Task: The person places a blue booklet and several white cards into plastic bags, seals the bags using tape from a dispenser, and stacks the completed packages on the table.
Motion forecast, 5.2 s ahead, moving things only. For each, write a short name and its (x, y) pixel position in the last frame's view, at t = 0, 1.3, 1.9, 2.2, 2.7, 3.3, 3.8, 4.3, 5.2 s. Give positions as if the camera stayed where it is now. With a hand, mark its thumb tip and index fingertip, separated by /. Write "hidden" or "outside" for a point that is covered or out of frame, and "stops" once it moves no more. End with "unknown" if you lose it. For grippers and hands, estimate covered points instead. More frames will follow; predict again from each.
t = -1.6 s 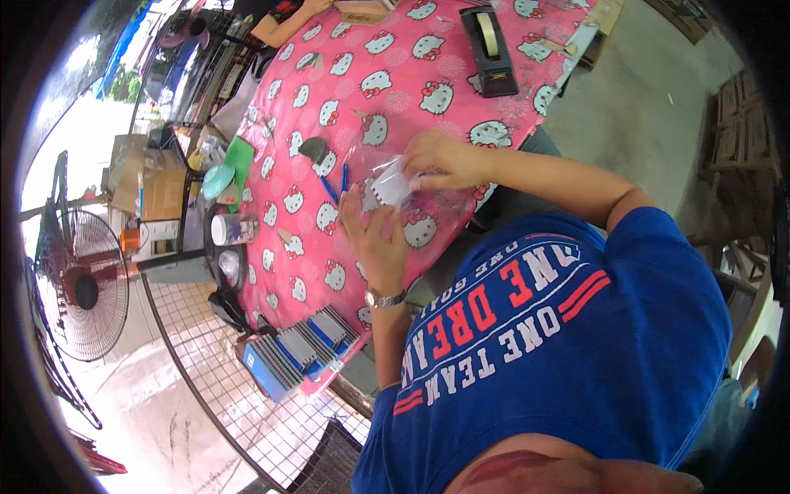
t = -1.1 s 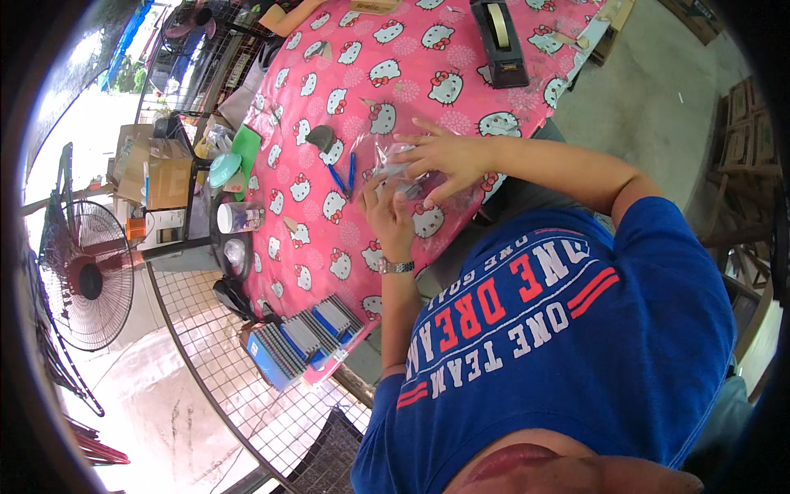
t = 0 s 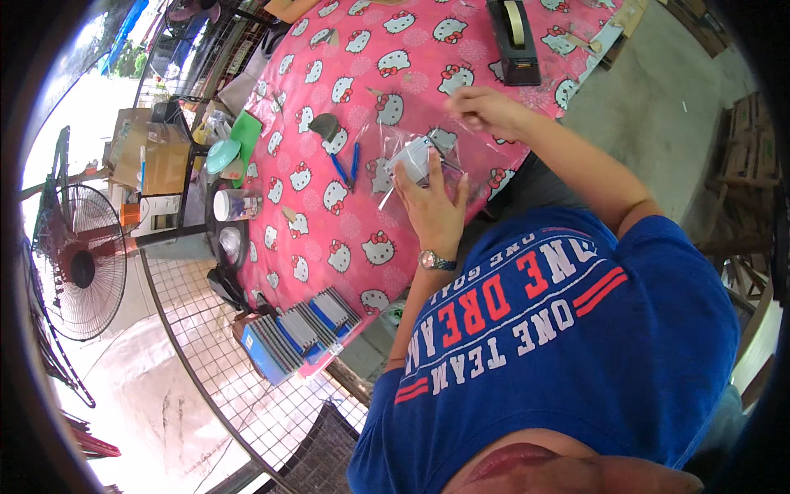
plastic-wrapped bundle of purple spiral notebooks: (421, 162) (417, 165) (414, 164) (413, 161) (421, 159) (419, 158) (423, 158) (397, 192) (419, 191)
left hand: (465, 178)/(432, 148) (393, 154)/(397, 150) (413, 178)/(403, 168) (405, 165)/(397, 160) (412, 166)/(399, 150) (410, 162)/(406, 149) (409, 165)/(397, 147) (454, 210)/(463, 212) (368, 229)/(366, 204)
right hand: (453, 107)/(451, 111) (389, 126)/(374, 99) (426, 166)/(394, 130) (418, 150)/(398, 122) (524, 51)/(523, 59) (387, 132)/(407, 129) (421, 148)/(445, 139) (403, 195)/(359, 161) (445, 151)/(435, 143)

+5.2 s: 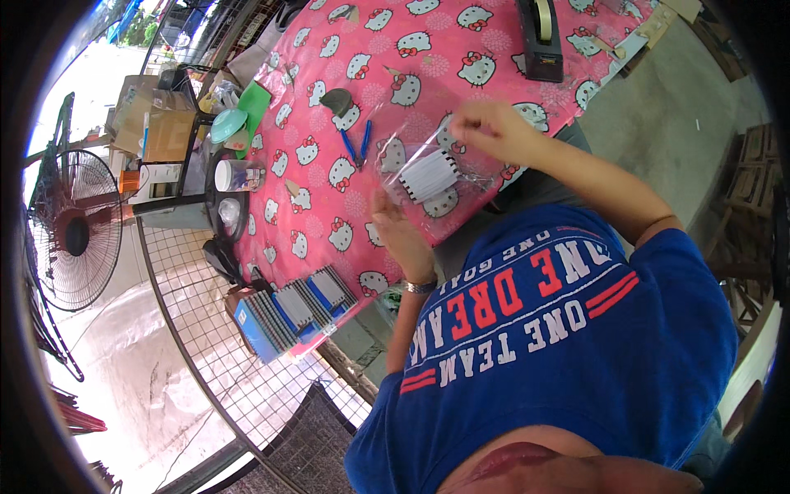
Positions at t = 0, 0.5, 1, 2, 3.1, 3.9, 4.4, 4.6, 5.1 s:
left hand: (375, 211)/(374, 186) (431, 203)/(416, 176) (470, 198)/(430, 172) (471, 198)/(449, 164) (414, 190)/(403, 158) (420, 182)/(408, 178) (421, 181)/(409, 158) (425, 178)/(417, 158) (423, 177)/(416, 158)
right hand: (461, 139)/(451, 130) (462, 215)/(438, 191) (554, 48)/(555, 54) (439, 173)/(449, 147) (430, 176)/(412, 158) (467, 86)/(466, 66) (558, 62)/(553, 63) (539, 93)/(536, 92) (424, 166)/(431, 140)

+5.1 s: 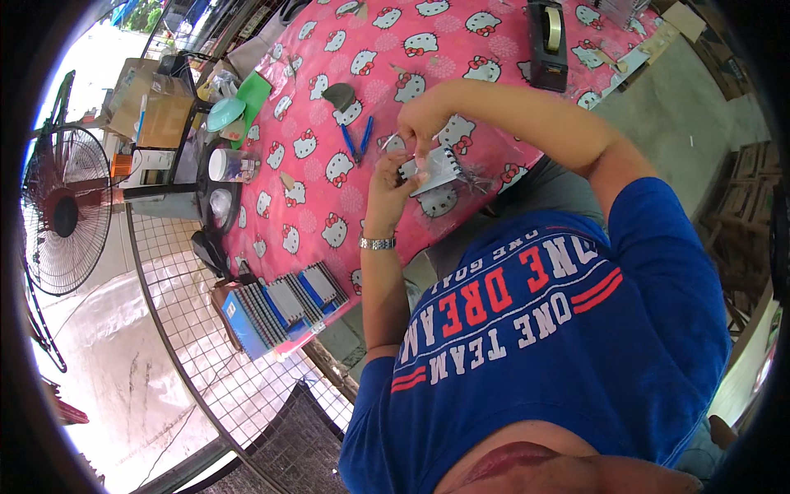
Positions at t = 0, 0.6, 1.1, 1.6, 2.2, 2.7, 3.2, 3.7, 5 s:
plastic-wrapped bundle of purple spiral notebooks: (431, 170) (445, 163) (491, 47) outside outside hidden hidden hidden hidden
bundle of blue spiral notebooks: (249, 321) (249, 321) (249, 321) (249, 321) (249, 321) (249, 321) (250, 320) (344, 191) (421, 139)
left hand: (424, 176)/(418, 157) (453, 179)/(428, 140) (433, 175)/(415, 157) (403, 245)/(401, 240) (359, 302)/(365, 301) (276, 379)/(291, 351) (254, 348)/(267, 337) (317, 226)/(324, 208) (400, 150)/(403, 149)
right hand: (426, 165)/(433, 140) (471, 155)/(476, 157) (481, 46)/(499, 8) outside outside (453, 37)/(442, 10) (447, 82)/(433, 57) (410, 112)/(405, 133) (443, 122)/(449, 127)

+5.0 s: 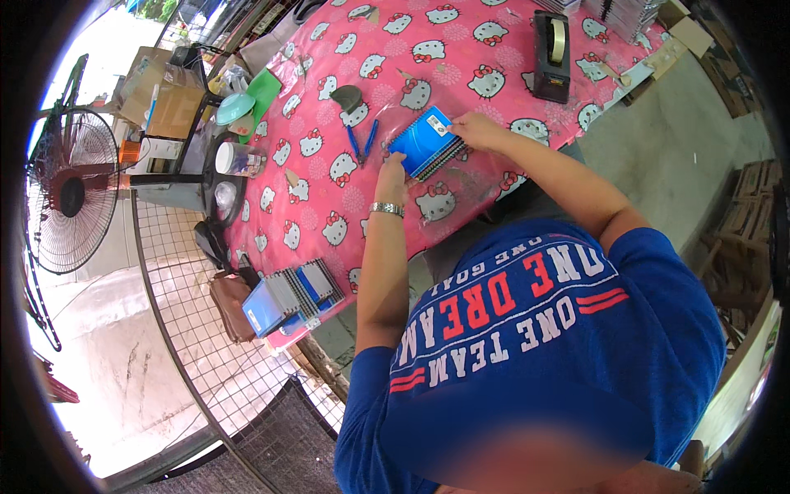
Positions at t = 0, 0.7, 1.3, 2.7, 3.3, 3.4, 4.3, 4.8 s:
bundle of blue spiral notebooks: (425, 143) (426, 145) (426, 143) (424, 139) (411, 153) (410, 153) (431, 143) (424, 143)
clear plastic wrapping sheet: (441, 158) (438, 170) (428, 153) (417, 137) (408, 143) (408, 143) (427, 145) (425, 146)
left hand: (403, 153)/(406, 153) (437, 205)/(434, 204) (385, 173)/(378, 168) (464, 172)/(437, 143) (465, 174)/(443, 150) (464, 174)/(441, 149) (421, 163)/(418, 147) (382, 171)/(373, 156)
right hand: (447, 128)/(453, 133) (481, 189)/(486, 181) (455, 124)/(451, 121) (400, 107)/(397, 105) (379, 124)/(379, 122) (381, 123)/(383, 120) (394, 120)/(392, 119) (426, 152)/(419, 149)

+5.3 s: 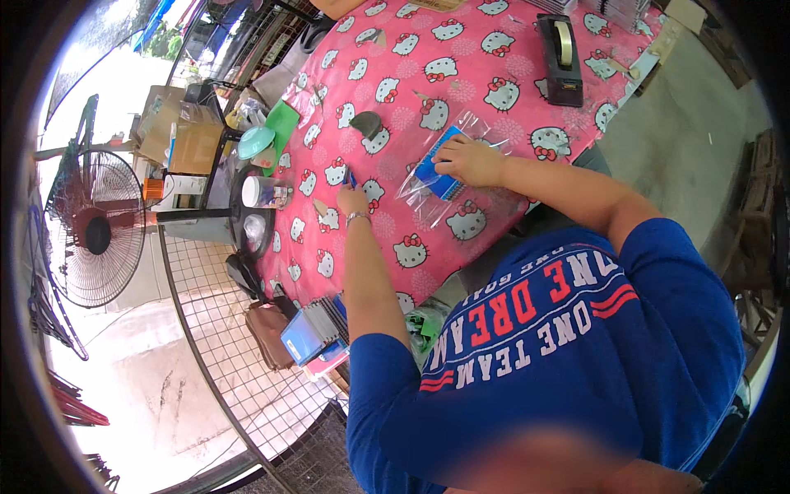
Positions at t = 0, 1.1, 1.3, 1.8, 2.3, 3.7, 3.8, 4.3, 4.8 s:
blue-handled pliers: (349, 180) (390, 162) stops
left hand: (358, 188)/(349, 187) (440, 169)/(433, 155) (439, 170)/(433, 156) (438, 168)/(433, 157) (438, 168)/(433, 156) (435, 165)/(431, 164) (438, 167)/(433, 164) (457, 214)/(443, 207) (444, 181)/(424, 166)
right hand: (450, 175)/(442, 172) (480, 200)/(469, 180) (488, 221)/(472, 199) (481, 215)/(474, 204) (488, 209)/(489, 207) (455, 175)/(443, 163) (451, 166)/(441, 157) (449, 164)/(451, 161) (450, 163)/(451, 157)

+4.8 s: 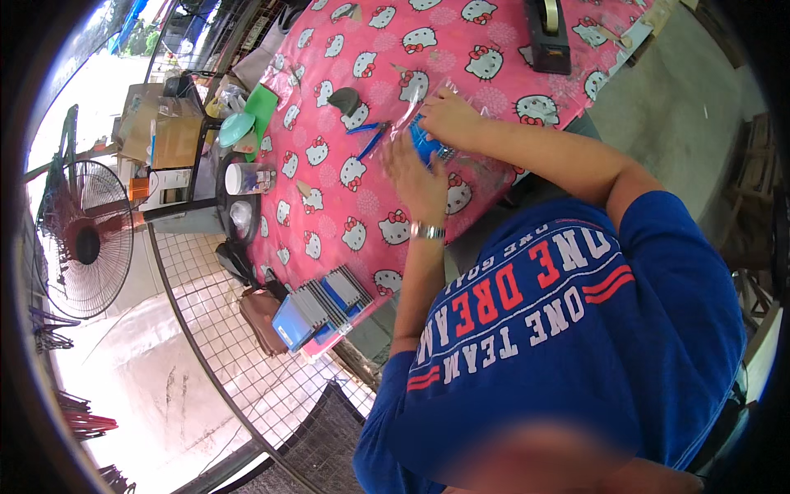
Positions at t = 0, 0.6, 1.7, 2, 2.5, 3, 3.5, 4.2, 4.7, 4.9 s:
bundle of blue spiral notebooks: (426, 140) (435, 131) (429, 127) (433, 129) (432, 134) (426, 137) (427, 138) (397, 151) (426, 147) (428, 149)
clear plastic wrapping sheet: (426, 141) (435, 133) (430, 130) (435, 132) (432, 136) (427, 139) (427, 140) (397, 150) (424, 145) (428, 145)
left hand: (426, 153)/(405, 138) (422, 142)/(413, 130) (432, 146)/(429, 148) (438, 152)/(422, 136) (443, 158)/(425, 139) (445, 157)/(431, 142) (449, 162)/(431, 146) (426, 182)/(387, 175) (434, 171)/(396, 147) (442, 176)/(398, 151)
right hand: (433, 135)/(434, 129) (478, 81)/(477, 59) (445, 191)/(429, 147) (556, 39)/(564, 35) (557, 49)/(554, 52) (433, 126)/(441, 126) (450, 137)/(448, 120) (396, 104)/(388, 132) (461, 165)/(450, 131) (462, 176)/(448, 146)

